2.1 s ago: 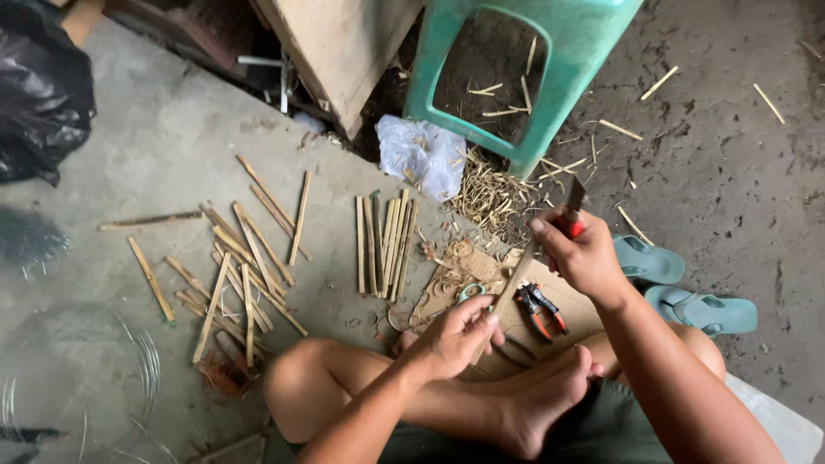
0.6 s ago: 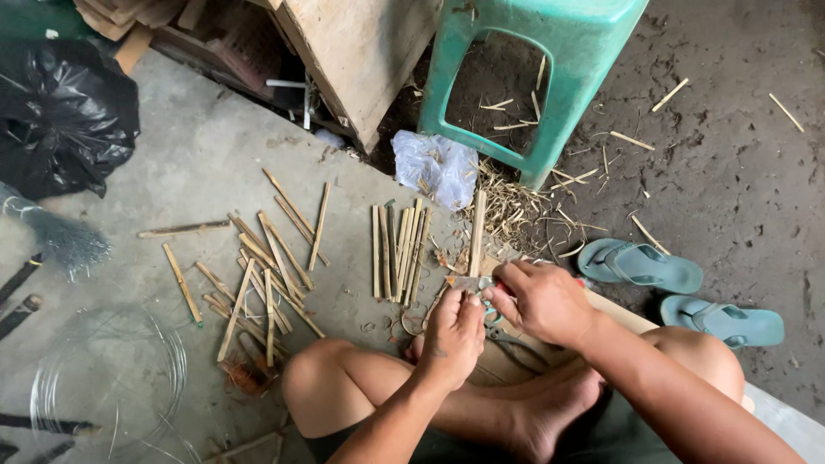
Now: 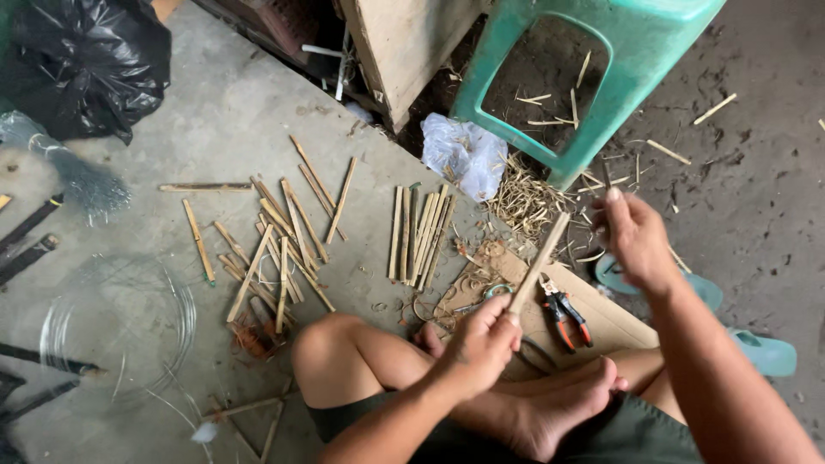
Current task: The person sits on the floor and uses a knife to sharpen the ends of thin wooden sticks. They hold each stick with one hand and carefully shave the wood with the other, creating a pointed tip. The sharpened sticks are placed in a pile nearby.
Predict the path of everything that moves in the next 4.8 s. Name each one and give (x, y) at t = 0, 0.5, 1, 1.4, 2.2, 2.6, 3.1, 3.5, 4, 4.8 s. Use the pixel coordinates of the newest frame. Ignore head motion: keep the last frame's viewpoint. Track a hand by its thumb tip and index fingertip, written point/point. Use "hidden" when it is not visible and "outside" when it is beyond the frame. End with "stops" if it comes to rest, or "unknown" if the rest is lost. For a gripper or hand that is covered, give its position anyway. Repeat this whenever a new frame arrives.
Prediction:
thin bamboo stick: (526, 285) (526, 296) (518, 280) (493, 263) (501, 263) (507, 288) (493, 260) (489, 266) (531, 298) (492, 278)
red-handled knife: (611, 213) (589, 225) (580, 229) (528, 283) (531, 295) (555, 246) (523, 282) (522, 270) (582, 209) (529, 266)
left hand: (516, 319)/(525, 310) (511, 322)/(526, 315) (514, 309)/(522, 291) (492, 279)/(494, 245) (499, 292)/(500, 255) (510, 314)/(516, 274) (489, 278)/(489, 242) (487, 282)/(503, 272) (514, 325)/(518, 281) (495, 304)/(493, 266)
right hand: (612, 190)/(594, 202) (564, 223)/(549, 209) (555, 226)/(542, 207) (519, 291)/(518, 264) (517, 297)/(528, 283) (540, 243)/(553, 240) (512, 283)/(523, 278) (505, 275)/(526, 271) (566, 200)/(575, 222) (513, 272)/(531, 268)

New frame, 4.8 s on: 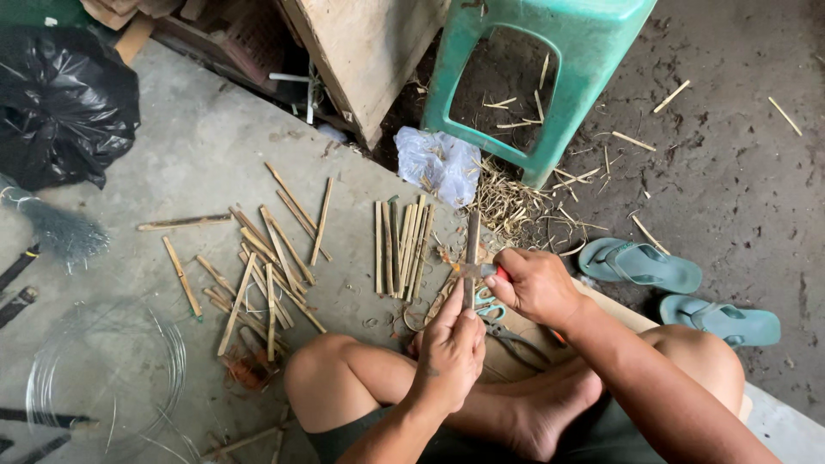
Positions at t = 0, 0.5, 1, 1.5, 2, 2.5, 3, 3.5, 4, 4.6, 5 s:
thin bamboo stick: (469, 289) (467, 291) (469, 295) (498, 325) (455, 293) (458, 297) (468, 296) (466, 297) (458, 288) (496, 312) (454, 286)
red-handled knife: (504, 273) (540, 232) (503, 270) (558, 205) (484, 306) (493, 275) (542, 223) (499, 259) (492, 295) (539, 209) (488, 298)
left hand: (473, 314)/(469, 277) (466, 312)/(465, 277) (470, 312)/(469, 274) (481, 342)/(484, 304) (453, 306)/(461, 272) (450, 308)/(458, 276) (460, 308)/(466, 271) (462, 304)/(469, 270) (451, 294)/(462, 263) (476, 328)/(482, 289) (452, 302)/(465, 279)
right hand: (489, 281)/(506, 275) (525, 223)/(533, 233) (488, 270)/(510, 266) (534, 207)/(547, 218) (474, 311)/(491, 303) (478, 283)/(500, 277) (526, 218)/(539, 232) (490, 255)/(508, 255) (480, 301)/(499, 298) (515, 203)/(535, 213) (475, 306)/(494, 298)

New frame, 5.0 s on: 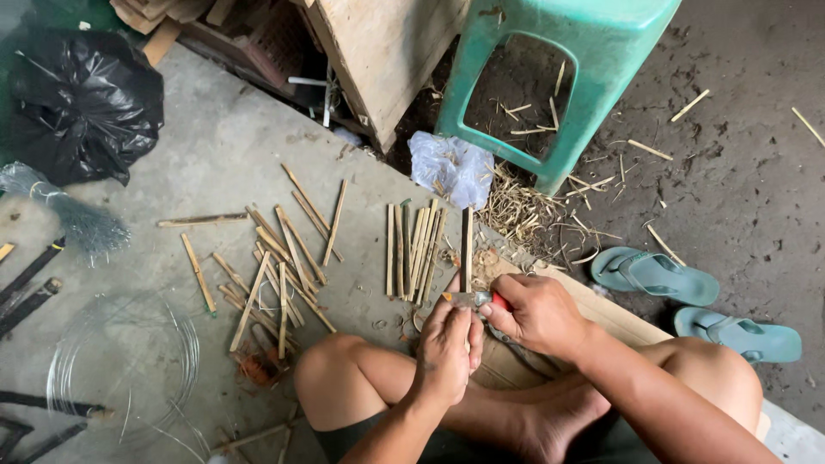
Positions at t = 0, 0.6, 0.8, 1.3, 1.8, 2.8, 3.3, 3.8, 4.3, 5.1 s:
thin bamboo stick: (465, 289) (473, 299) (477, 308) (470, 286) (463, 296) (472, 319) (475, 308) (479, 332) (474, 330) (476, 317)
red-handled knife: (499, 302) (518, 235) (561, 208) (502, 299) (499, 275) (594, 214) (514, 276) (567, 233) (520, 269) (508, 309)
left hand: (462, 305)/(476, 282) (485, 336)/(483, 295) (482, 334)/(474, 294) (471, 306)/(472, 274) (469, 319)/(464, 282) (469, 340)/(473, 300) (477, 332)/(476, 286) (477, 356)/(476, 310) (479, 352)/(477, 311) (476, 336)/(471, 302)
right hand: (486, 309)/(505, 302) (504, 225)/(523, 228) (548, 194)/(548, 216) (487, 302)/(500, 297) (487, 274)/(507, 274) (573, 197)/(583, 215) (502, 279)/(526, 274) (553, 218)/(561, 233) (508, 272)/(530, 268) (496, 313)/(508, 311)

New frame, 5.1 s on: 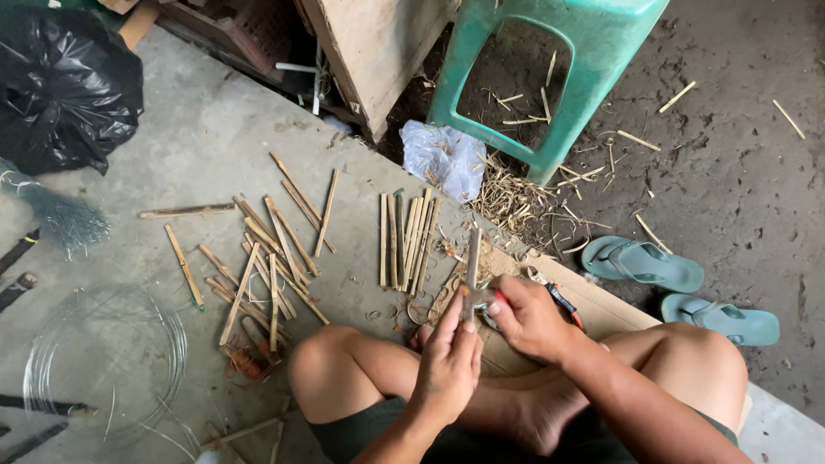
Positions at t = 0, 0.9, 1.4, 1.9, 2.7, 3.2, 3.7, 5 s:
thin bamboo stick: (468, 308) (467, 319) (461, 299) (481, 314) (489, 317) (455, 286) (453, 297) (462, 281)
red-handled knife: (500, 299) (566, 219) (493, 298) (543, 212) (547, 231) (489, 295) (532, 225) (495, 289)
left hand: (469, 327)/(463, 293) (463, 336)/(470, 299) (459, 309)/(470, 286) (467, 325)/(469, 288) (491, 349)/(494, 306) (452, 296)/(463, 303) (447, 305)/(471, 282) (455, 288)/(466, 256)
right hand: (488, 303)/(500, 301) (553, 207)/(560, 226) (477, 303)/(499, 299) (524, 198)/(535, 215) (530, 215)/(543, 234) (472, 301)/(494, 299) (517, 220)/(533, 236) (480, 295)/(501, 294)

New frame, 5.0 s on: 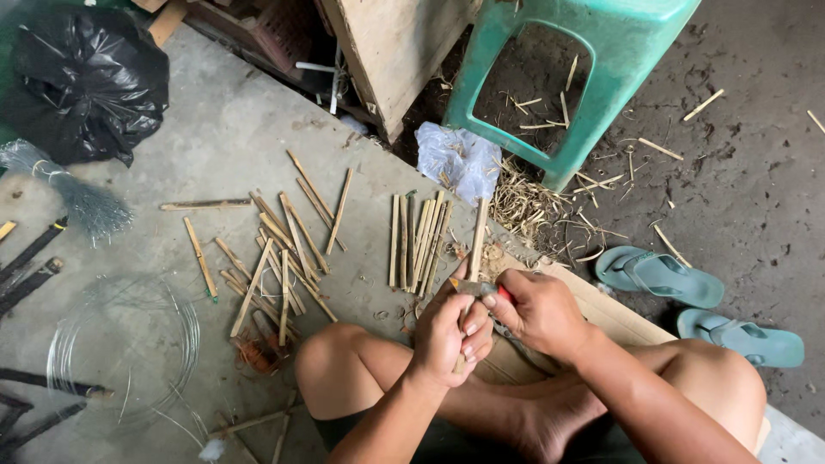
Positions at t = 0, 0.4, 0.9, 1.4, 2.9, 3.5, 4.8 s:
thin bamboo stick: (472, 284) (473, 303) (508, 334) (469, 298) (478, 313) (469, 301) (480, 309)
red-handled knife: (505, 294) (510, 265) (558, 218) (500, 296) (520, 263) (501, 303) (517, 270)
left hand: (464, 291)/(477, 259) (466, 301)/(480, 273) (482, 334)/(492, 320) (464, 301)/(480, 278) (470, 322)/(484, 285) (461, 309)/(482, 301) (476, 328)/(486, 293)
right hand: (489, 299)/(511, 298) (492, 269)/(516, 270) (534, 213)/(548, 223) (483, 303)/(507, 299) (497, 266)/(520, 272) (484, 312)/(512, 308) (503, 271)/(523, 272)

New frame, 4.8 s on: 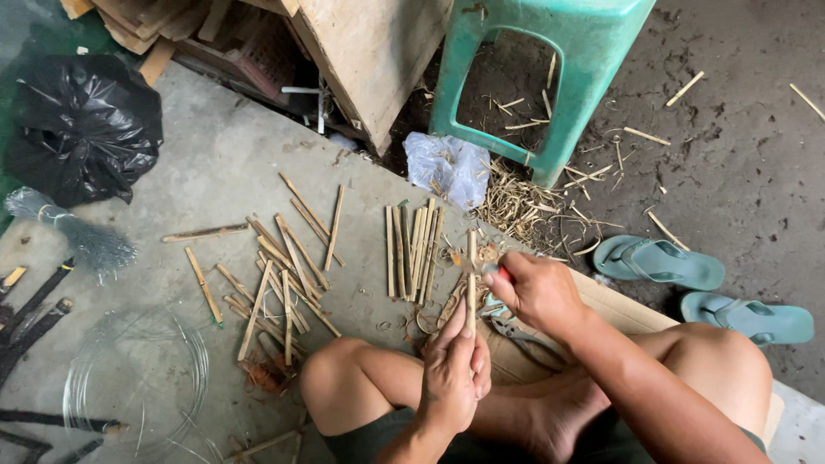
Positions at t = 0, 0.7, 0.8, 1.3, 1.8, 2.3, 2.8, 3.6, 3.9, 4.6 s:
thin bamboo stick: (470, 316) (455, 314) (455, 317) (454, 322) (461, 331) (448, 309) (465, 323) (435, 236) (436, 233) (470, 327)
red-handled knife: (504, 273) (488, 312) (489, 305) (486, 317) (532, 239) (484, 308) (539, 229) (490, 303) (487, 299) (531, 242)
left hand: (468, 335)/(476, 299) (449, 316)/(469, 305) (448, 321)/(465, 301) (448, 328)/(464, 305) (453, 334)/(471, 308) (445, 314)/(449, 282) (465, 334)/(471, 306) (453, 273)/(459, 257) (456, 287)/(472, 273) (476, 326)/(493, 301)
right hand: (489, 275)/(511, 275) (473, 324)/(496, 314) (475, 309)/(497, 303) (475, 329)/(501, 319) (512, 234)/(532, 243) (471, 321)/(495, 310) (516, 222)/(524, 231) (466, 295)/(462, 301) (470, 291)/(464, 301) (508, 259)/(507, 244)

